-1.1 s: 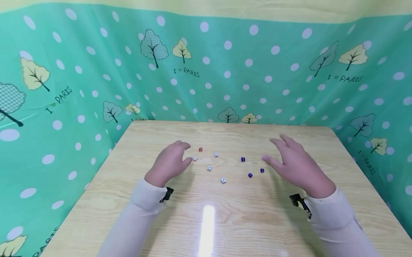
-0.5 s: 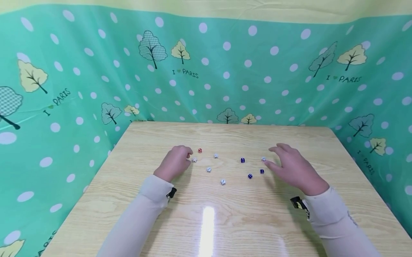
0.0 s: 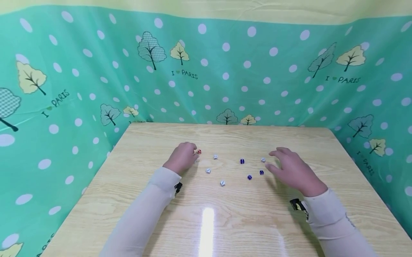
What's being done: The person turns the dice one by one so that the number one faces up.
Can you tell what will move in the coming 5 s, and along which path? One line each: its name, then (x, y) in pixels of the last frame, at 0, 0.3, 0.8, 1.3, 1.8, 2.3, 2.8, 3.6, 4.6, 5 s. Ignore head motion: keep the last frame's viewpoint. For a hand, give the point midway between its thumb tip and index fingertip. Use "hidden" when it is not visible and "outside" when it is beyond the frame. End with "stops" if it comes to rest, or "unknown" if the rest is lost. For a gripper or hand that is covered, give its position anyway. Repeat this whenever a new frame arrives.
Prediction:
white die: (216, 157) (216, 157) (216, 157) (216, 157) (209, 164) (204, 187) (203, 196) (202, 198) stops
dark blue die: (261, 173) (261, 173) (261, 173) (261, 173) (261, 173) (261, 173) (261, 173) (263, 175) (274, 200) (274, 200)
left hand: (194, 155) (196, 153) (205, 152) (214, 159) (207, 166) (201, 191) (198, 200) (196, 200) stops
right hand: (266, 160) (267, 162) (267, 163) (268, 165) (267, 168) (265, 171) (263, 175) (262, 179) (272, 205) (272, 204)

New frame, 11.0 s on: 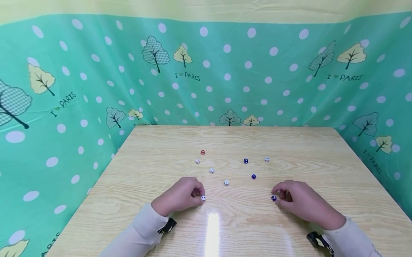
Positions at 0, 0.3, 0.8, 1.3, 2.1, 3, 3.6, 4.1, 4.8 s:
dark blue die: (274, 198) (274, 198) (275, 198) (275, 201) (276, 201) (277, 200) (290, 191) (302, 185) (307, 184)
right hand: (272, 200) (271, 201) (272, 202) (273, 204) (274, 204) (275, 204) (288, 193) (301, 189) (307, 186)

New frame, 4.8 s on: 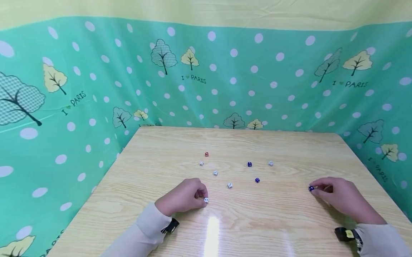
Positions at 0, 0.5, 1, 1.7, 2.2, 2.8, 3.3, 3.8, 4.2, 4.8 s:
dark blue die: (257, 180) (257, 180) (257, 180) (257, 180) (257, 180) (257, 179) (257, 181) (265, 190) (270, 203) (269, 207)
right hand: (311, 191) (312, 192) (309, 192) (278, 184) (260, 182) (255, 183) (257, 185) (264, 194) (268, 208) (267, 212)

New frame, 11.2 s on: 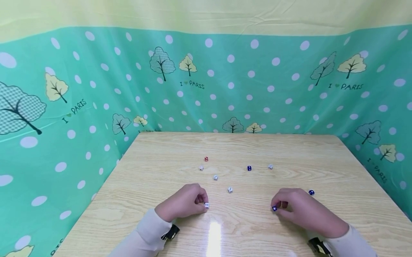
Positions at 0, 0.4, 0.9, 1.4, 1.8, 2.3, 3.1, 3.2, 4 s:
dark blue die: (274, 208) (275, 210) (275, 210) (275, 210) (283, 201) (298, 194) (306, 190) (307, 190) (310, 192)
right hand: (273, 213) (273, 215) (274, 215) (273, 214) (281, 206) (296, 198) (305, 194) (305, 195) (309, 197)

